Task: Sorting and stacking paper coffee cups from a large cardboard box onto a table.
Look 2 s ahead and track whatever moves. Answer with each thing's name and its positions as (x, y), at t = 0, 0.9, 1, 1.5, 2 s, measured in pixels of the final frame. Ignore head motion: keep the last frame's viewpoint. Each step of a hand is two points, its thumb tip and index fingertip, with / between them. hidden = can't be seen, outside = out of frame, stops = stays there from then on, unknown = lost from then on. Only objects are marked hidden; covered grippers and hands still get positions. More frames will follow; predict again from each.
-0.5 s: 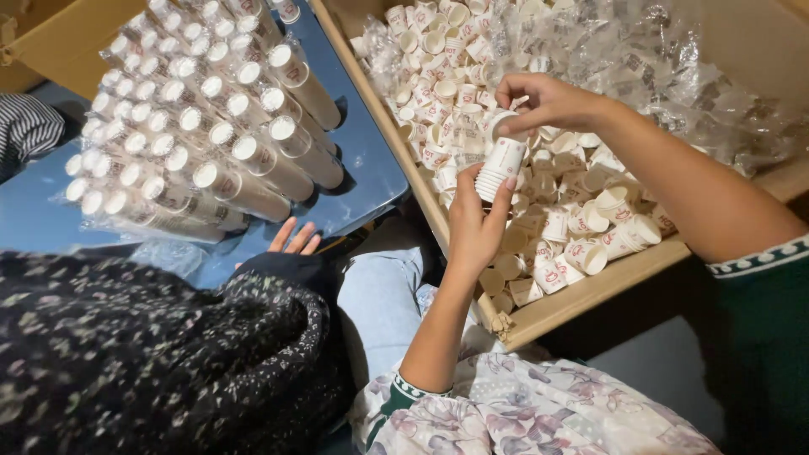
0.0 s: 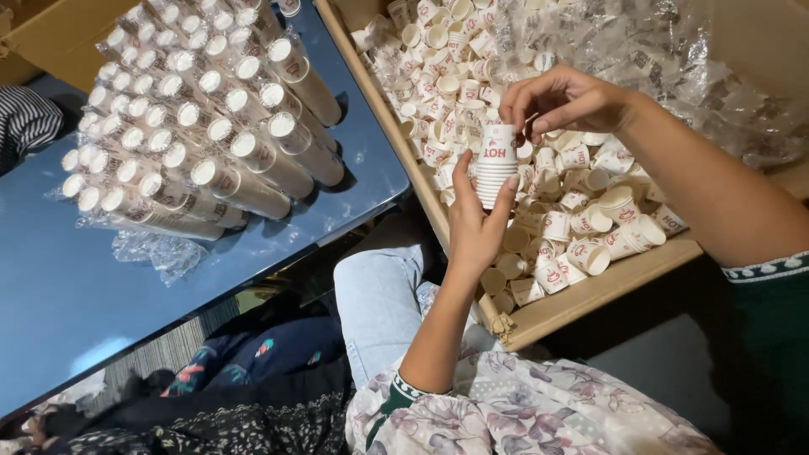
left hand: (507, 179)/(472, 155) (501, 181)/(480, 161) (502, 181)/(480, 160) (503, 183)/(481, 161) (505, 185)/(485, 166)
right hand: (540, 128)/(524, 127) (520, 187)/(519, 178) (529, 190)/(528, 180) (521, 196)/(512, 178) (530, 116)/(518, 119)

